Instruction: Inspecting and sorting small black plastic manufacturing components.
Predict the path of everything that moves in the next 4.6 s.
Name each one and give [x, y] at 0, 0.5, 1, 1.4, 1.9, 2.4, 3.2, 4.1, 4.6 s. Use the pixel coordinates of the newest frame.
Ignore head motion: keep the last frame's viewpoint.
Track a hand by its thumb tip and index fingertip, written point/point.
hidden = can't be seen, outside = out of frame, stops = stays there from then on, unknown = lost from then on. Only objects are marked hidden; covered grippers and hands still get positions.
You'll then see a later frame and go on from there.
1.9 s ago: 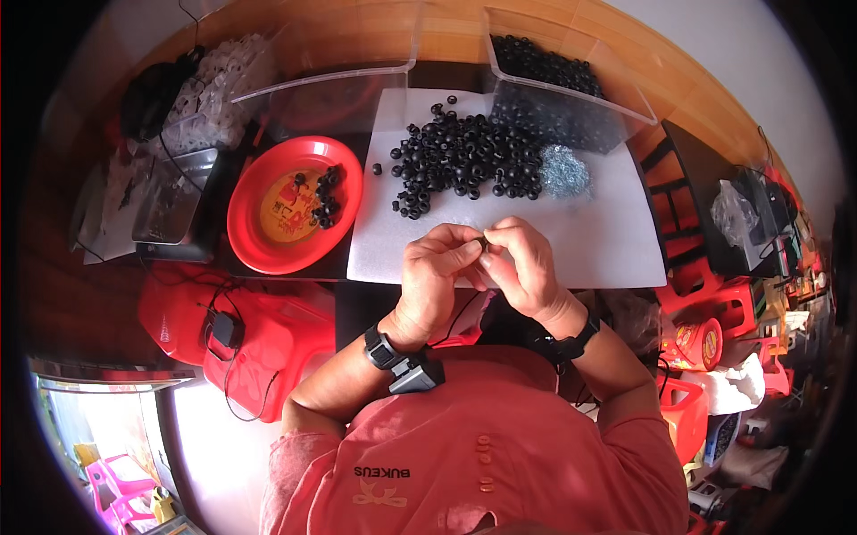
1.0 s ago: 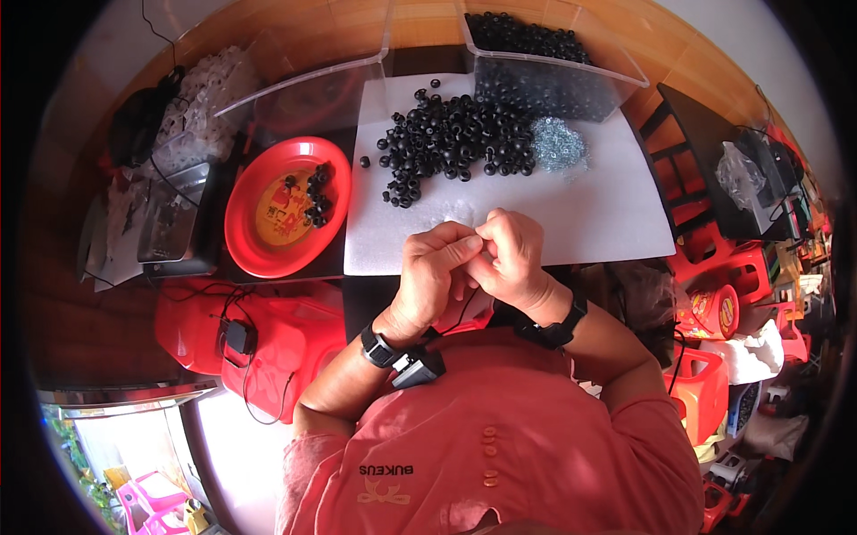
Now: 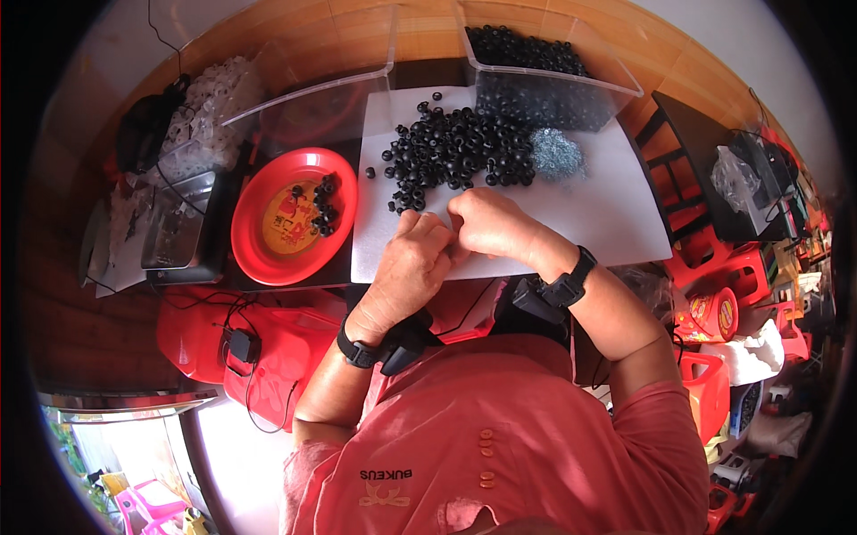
round black plastic bead: [465, 245] [455, 245] hidden hidden hidden hidden hidden [354, 220] hidden
left hand: [443, 252]/[451, 249] [452, 253]/[458, 242] [472, 230]/[463, 227] [478, 229]/[466, 226] [480, 220]/[469, 216] [488, 222]/[482, 219] [478, 237]/[473, 232] [358, 219]/[353, 212] [345, 230]/[332, 211]
right hand: [462, 246]/[467, 239] [467, 245]/[462, 236] [482, 227]/[483, 222] [482, 228]/[479, 223] [493, 230]/[484, 216] [497, 222]/[497, 213] [497, 234]/[493, 227] [490, 227]/[497, 224] [490, 232]/[496, 228]

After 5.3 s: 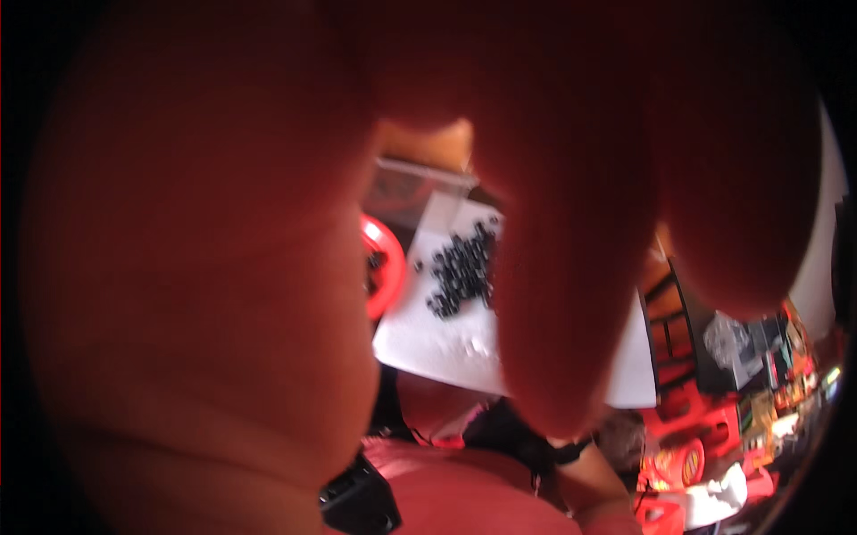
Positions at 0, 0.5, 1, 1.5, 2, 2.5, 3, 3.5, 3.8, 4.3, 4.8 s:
round black plastic bead: hidden hidden [488, 301] [497, 359] [482, 338] [485, 342] [484, 345] [467, 325] [459, 325] hidden hidden
right hand: [506, 351]/[510, 353] [533, 319]/[537, 313] [485, 308]/[500, 300] [506, 359]/[507, 372] [562, 317]/[569, 319] [564, 315]/[569, 313] [503, 311]/[506, 309] [489, 322]/[495, 318] [469, 317]/[473, 316] [490, 305]/[494, 305] [487, 302]/[492, 304]

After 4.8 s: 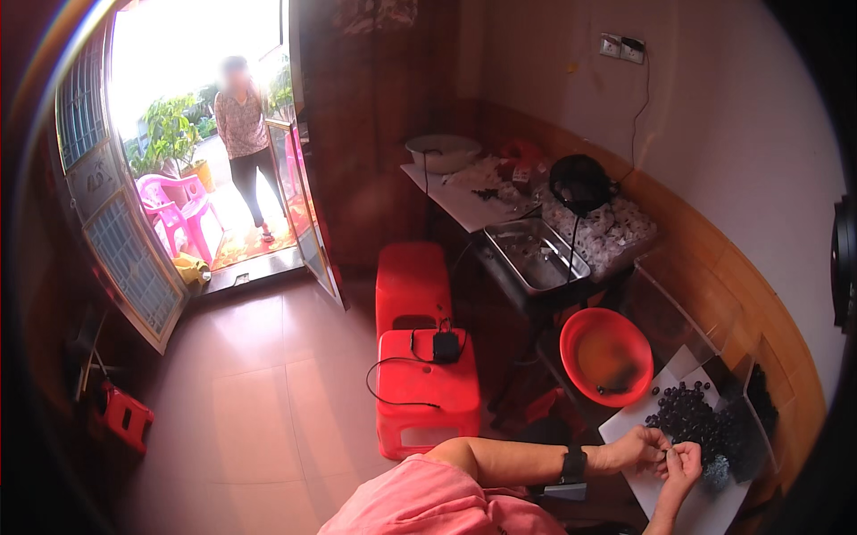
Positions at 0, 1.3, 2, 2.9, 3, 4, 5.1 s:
round black plastic bead: hidden [653, 456] [653, 458] [644, 478] [643, 478] [649, 461] [648, 461]
left hand: [663, 455]/[665, 453] [645, 462]/[654, 452] [651, 455]/[653, 454] [637, 481]/[647, 478] [637, 481]/[646, 478] [646, 463]/[650, 457] [647, 463]/[651, 458]
right hand: [672, 448]/[674, 451] [661, 456]/[668, 454] [659, 465]/[666, 451] [641, 428]/[647, 427] [642, 428]/[648, 427] [670, 478]/[674, 475] [670, 488]/[674, 486]

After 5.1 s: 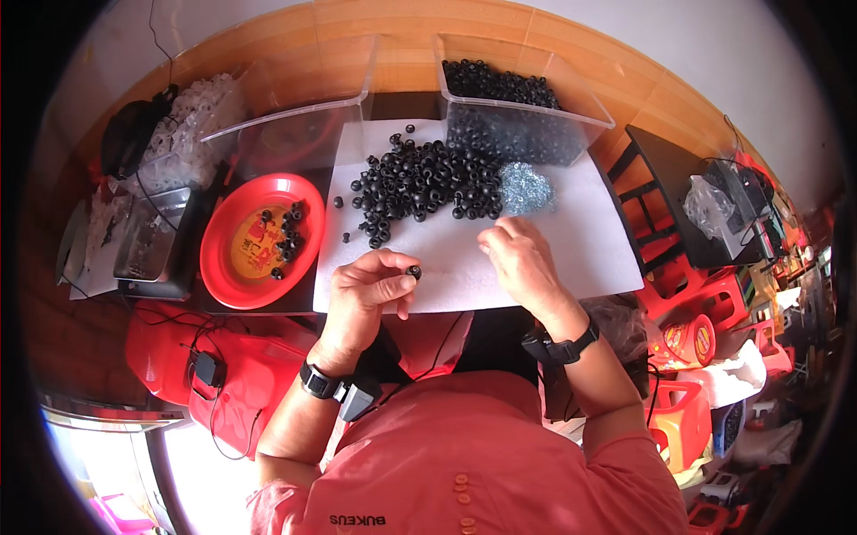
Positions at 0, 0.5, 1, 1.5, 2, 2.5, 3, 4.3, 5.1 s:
round black plastic bead: [414, 273] [414, 268] [434, 256] [436, 257] [432, 255] hidden hidden hidden hidden
left hand: [414, 278]/[414, 266] [414, 273]/[415, 261] [429, 261]/[435, 249] [435, 259]/[439, 250] [430, 261]/[435, 249] [402, 255]/[405, 248] [405, 251]/[406, 246] [422, 254]/[426, 246] [424, 254]/[430, 246]
right hand: [488, 251]/[490, 247] [494, 248]/[493, 242] [476, 243]/[478, 235] [442, 240]/[443, 236] [441, 242]/[441, 238] [413, 242]/[415, 242] [414, 243]/[415, 247] [435, 243]/[434, 240] [435, 242]/[435, 238]

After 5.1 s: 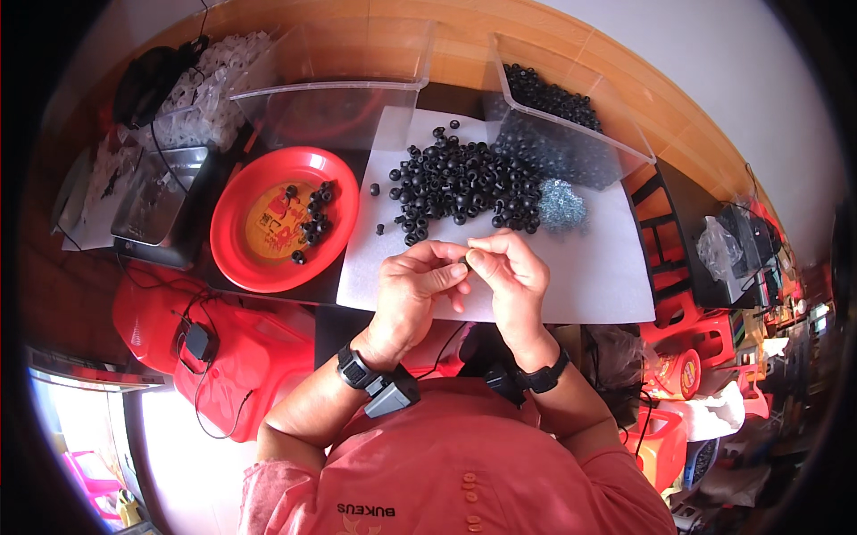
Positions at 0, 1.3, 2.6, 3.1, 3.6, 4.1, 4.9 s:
round black plastic bead: hidden hidden hidden [452, 281] [453, 281] [442, 276] [468, 271]
left hand: [461, 264]/[467, 256] [458, 265]/[463, 255] [453, 274]/[458, 264] [449, 273]/[454, 259] [451, 274]/[454, 260] [438, 273]/[442, 260] [461, 272]/[467, 262]
right hand: [474, 253]/[475, 249] [459, 282]/[463, 270] [453, 283]/[457, 272] [445, 283]/[449, 272] [441, 284]/[445, 271] [449, 269]/[453, 256] [530, 246]/[527, 242]

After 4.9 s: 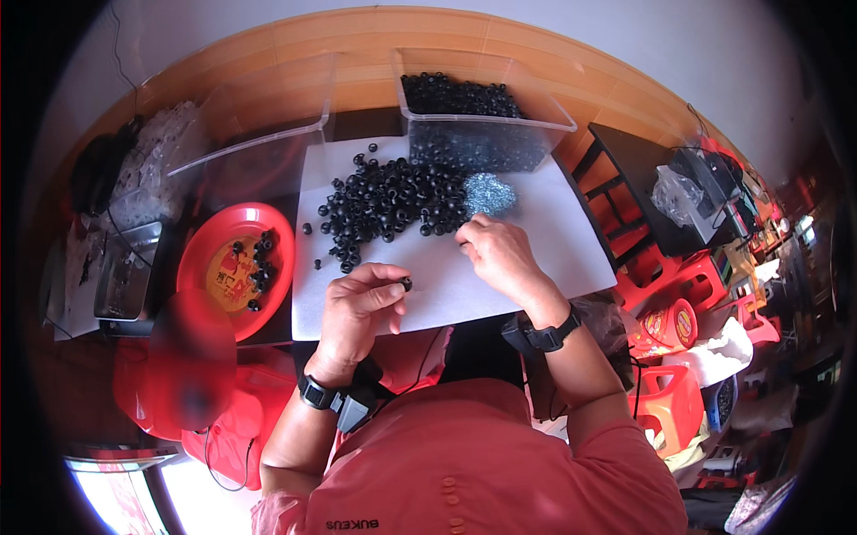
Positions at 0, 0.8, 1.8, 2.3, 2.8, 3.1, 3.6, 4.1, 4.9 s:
tiny metal spring: hidden hidden hidden [415, 251] [404, 266] stops
right hand: [468, 244]/[464, 241] [480, 243]/[475, 240] [485, 246]/[488, 243] [421, 257]/[421, 250] [408, 270]/[409, 262] stops

